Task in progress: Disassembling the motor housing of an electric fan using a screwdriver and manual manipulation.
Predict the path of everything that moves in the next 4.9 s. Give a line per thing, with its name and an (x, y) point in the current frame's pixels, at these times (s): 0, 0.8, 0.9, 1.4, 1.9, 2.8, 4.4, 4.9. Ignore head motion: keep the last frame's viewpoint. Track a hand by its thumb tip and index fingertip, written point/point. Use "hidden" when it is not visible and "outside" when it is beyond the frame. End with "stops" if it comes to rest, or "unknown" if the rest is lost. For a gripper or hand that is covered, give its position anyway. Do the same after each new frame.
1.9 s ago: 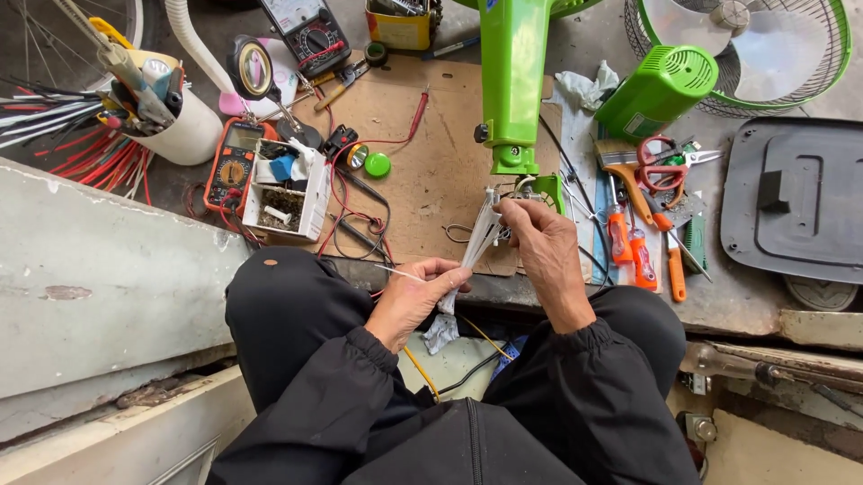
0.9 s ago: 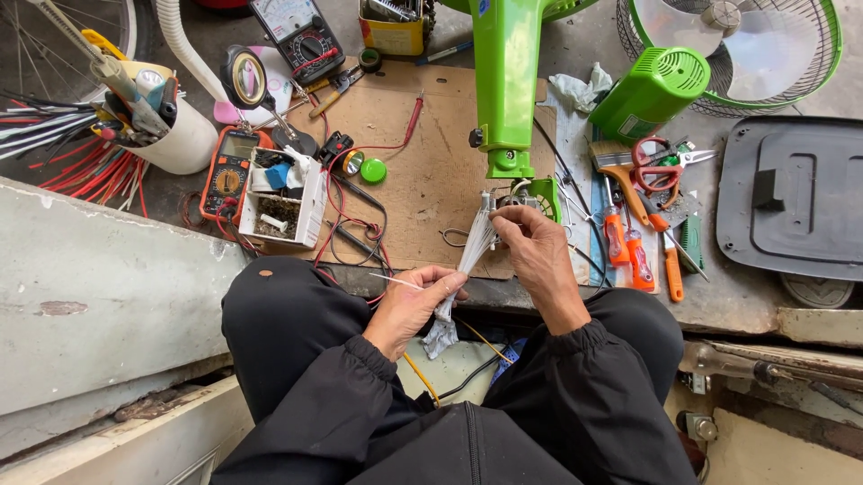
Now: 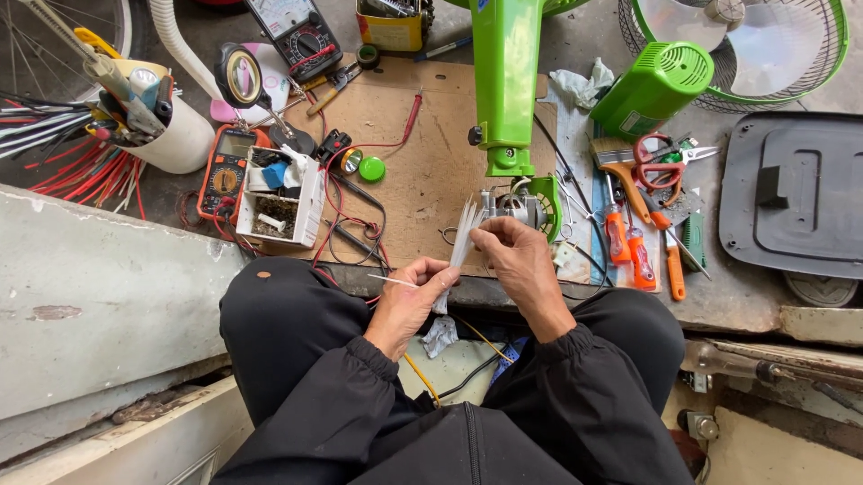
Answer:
bundle of white zip ties: (461, 244) (442, 242) (442, 243) (430, 238) (405, 221) (5, 63) hidden hidden
single white zip tie: hidden hidden hidden hidden (421, 282) (460, 147) (666, 110) (628, 281)
left hand: (461, 274)/(457, 272) (444, 259)/(444, 264) (442, 258)/(443, 264) (429, 253)/(429, 255) (410, 234)/(413, 242) (25, 106)/(4, 104) unknown
right hand: (472, 234)/(474, 235) (459, 240)/(461, 234) (455, 247)/(455, 247) (436, 264)/(440, 270) (421, 311)/(431, 337) (492, 211)/(491, 206) (653, 139)/(638, 124) (644, 302)/(630, 295)

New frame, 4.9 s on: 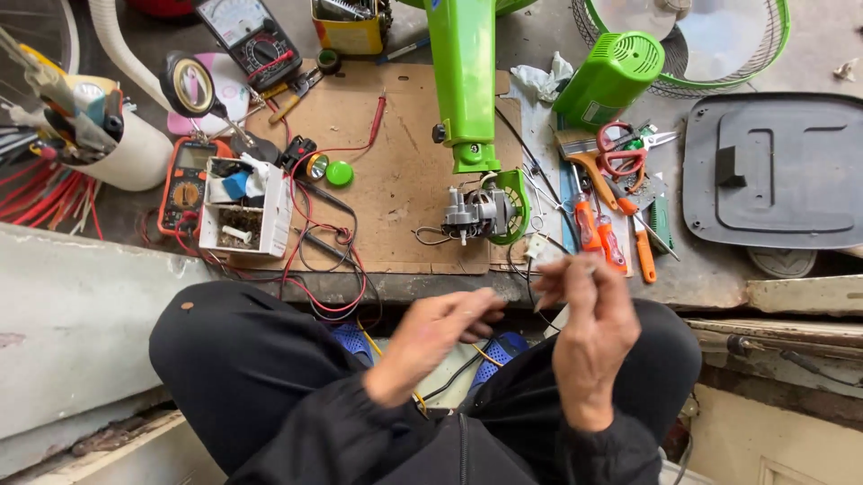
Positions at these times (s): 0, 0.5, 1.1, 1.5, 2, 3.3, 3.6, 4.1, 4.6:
single white zip tie: (558, 249) (459, 288) (466, 291) (447, 287) (435, 292) (441, 270) (473, 244) (527, 200) (583, 154)
green fan body with motor: (465, 78) (465, 78) (465, 78) (465, 78) (465, 78) (465, 78) (465, 78) (459, 52) (484, 22)
left hand: (478, 290)/(498, 304) (454, 295)/(465, 285) (434, 285)/(442, 289) (436, 280)/(435, 283) (436, 281)/(433, 288) (425, 270)/(436, 270) (425, 185)/(412, 183) (456, 112)/(468, 126) (496, 98)/(485, 84)
right hand: (574, 267)/(562, 262) (498, 310)/(493, 294) (496, 296)/(484, 295) (454, 301)/(449, 303) (432, 312)/(439, 292) (471, 266)/(450, 260) (527, 181)/(499, 184) (594, 122)/(557, 141) (604, 110)/(567, 127)

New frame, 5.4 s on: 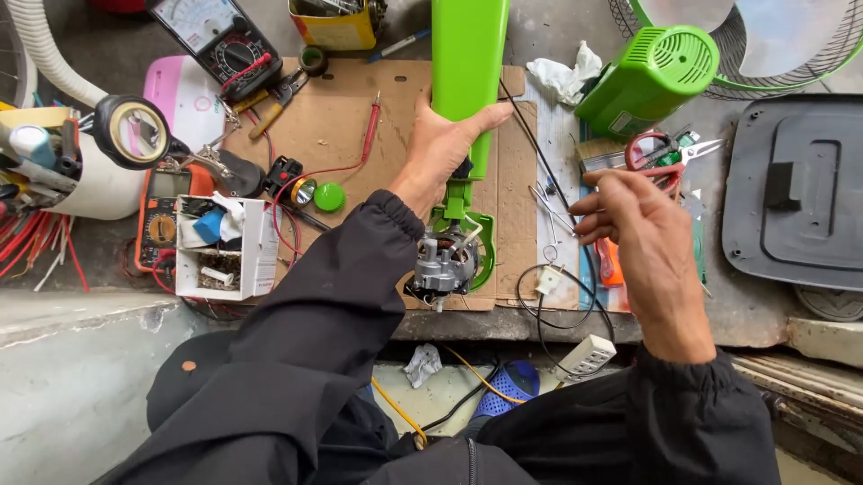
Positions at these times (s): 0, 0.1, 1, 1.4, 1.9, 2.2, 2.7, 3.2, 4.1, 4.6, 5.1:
single white zip tie: (625, 229) (627, 229) (515, 297) (538, 300) (551, 303) (555, 304) (516, 292) (481, 280) (501, 229) stops
green fan body with motor: (467, 74) (466, 74) (502, 68) (503, 87) (501, 78) (499, 72) (508, 64) (495, 65) (494, 51) (504, 49) (491, 79)
left hand: (502, 112)/(449, 87) (500, 112)/(449, 88) (522, 115)/(461, 97) (428, 263)/(422, 252) (436, 268)/(447, 257) (435, 266)/(446, 258) (485, 288)/(431, 238) (370, 249)/(359, 215) (397, 263)/(344, 217) (390, 265)/(347, 218) (350, 280)/(313, 225)
right hand: (606, 187)/(584, 180) (581, 219)/(577, 192) (456, 290)/(496, 272) (474, 292)/(509, 272) (487, 296)/(512, 271) (492, 297)/(512, 271) (500, 283)/(496, 267) (416, 296)/(402, 252) (579, 280)/(584, 255) (627, 291)/(640, 277) (634, 307)/(641, 292)

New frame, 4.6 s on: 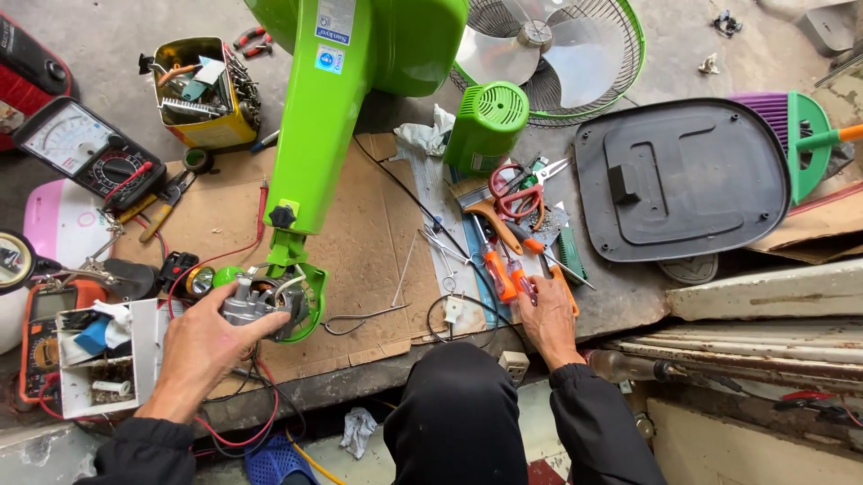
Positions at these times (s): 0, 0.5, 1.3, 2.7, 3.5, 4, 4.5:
green fan body with motor: (320, 121) (321, 146) (332, 163) (270, 134) (290, 125) stops
orange-handled screwdriver: (498, 272) (498, 272) (503, 279) (214, 215) (219, 203) stops
left hand: (281, 324)/(235, 290) (243, 348)/(203, 305) (226, 349)/(196, 299) (177, 310)/(155, 281) (182, 308)/(158, 280) stops
right hand: (522, 294)/(531, 279) (530, 306)/(535, 292) (508, 300)/(512, 286) (208, 172)/(220, 177) (208, 161)/(222, 166) stops

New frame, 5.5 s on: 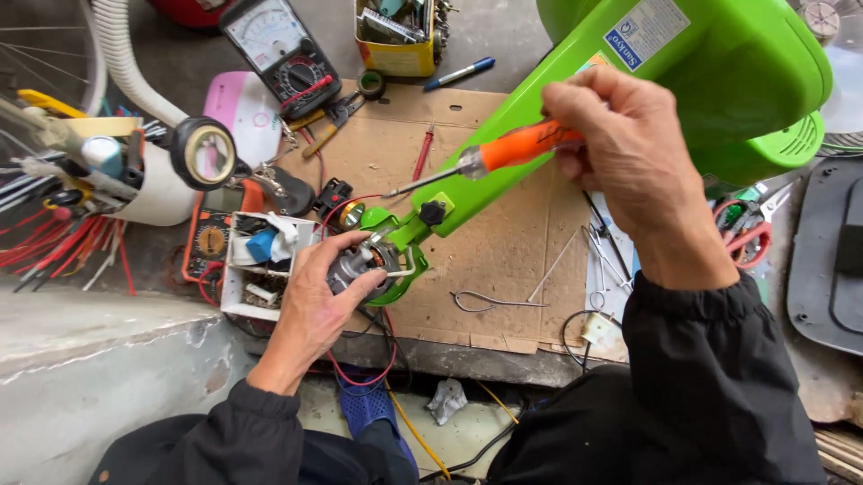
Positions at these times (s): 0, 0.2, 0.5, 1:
green fan body with motor: (546, 115) (587, 107) (602, 98) (597, 106)
orange-handled screwdriver: (506, 150) (486, 158) (482, 162) (473, 161)
left hand: (380, 279)/(367, 239) (402, 275)/(392, 234) (410, 259)/(395, 233) (409, 259)/(398, 233)
right hand: (550, 96)/(551, 112) (503, 116)/(515, 126) (503, 116)/(508, 125) (489, 114)/(492, 125)

